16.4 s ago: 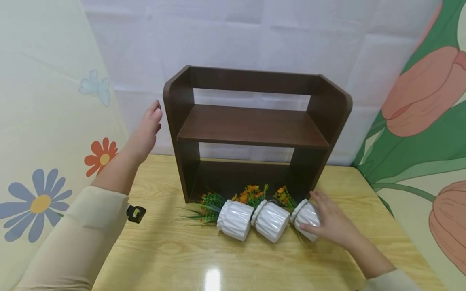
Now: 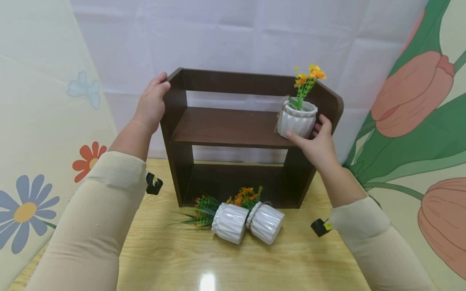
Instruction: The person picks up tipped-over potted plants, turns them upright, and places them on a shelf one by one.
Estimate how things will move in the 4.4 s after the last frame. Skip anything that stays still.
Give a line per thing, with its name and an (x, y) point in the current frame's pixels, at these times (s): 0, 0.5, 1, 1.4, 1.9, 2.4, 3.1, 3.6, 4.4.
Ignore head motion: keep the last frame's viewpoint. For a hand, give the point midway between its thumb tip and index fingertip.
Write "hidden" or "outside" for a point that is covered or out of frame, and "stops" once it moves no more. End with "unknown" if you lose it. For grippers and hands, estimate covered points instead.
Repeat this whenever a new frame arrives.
right hand: (298, 123) (299, 134) (291, 151) (284, 164) (272, 182) (264, 196) (255, 206) (250, 213) (249, 217)

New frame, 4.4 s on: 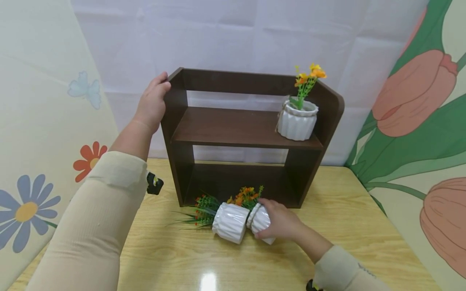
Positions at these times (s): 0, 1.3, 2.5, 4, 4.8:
white ribbed pot with bushy yellow and orange flowers: (260, 218) (266, 219) (275, 219) (283, 222) (290, 223)
right hand: (249, 217) (259, 216) (269, 221) (279, 224) (287, 225)

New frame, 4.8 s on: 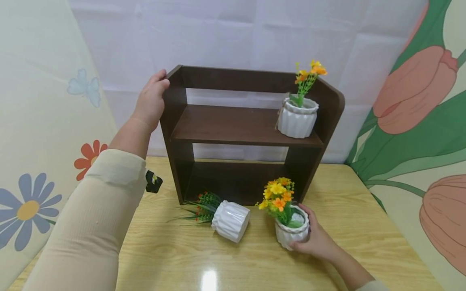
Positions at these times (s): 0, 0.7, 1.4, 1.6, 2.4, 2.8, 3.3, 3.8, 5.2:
white ribbed pot with bushy yellow and orange flowers: (289, 221) (290, 222) (290, 222) (290, 222) (287, 221) (284, 214) (278, 204) (271, 191) (261, 146)
right hand: (287, 224) (287, 224) (286, 225) (286, 225) (283, 223) (280, 217) (274, 206) (267, 194) (256, 150)

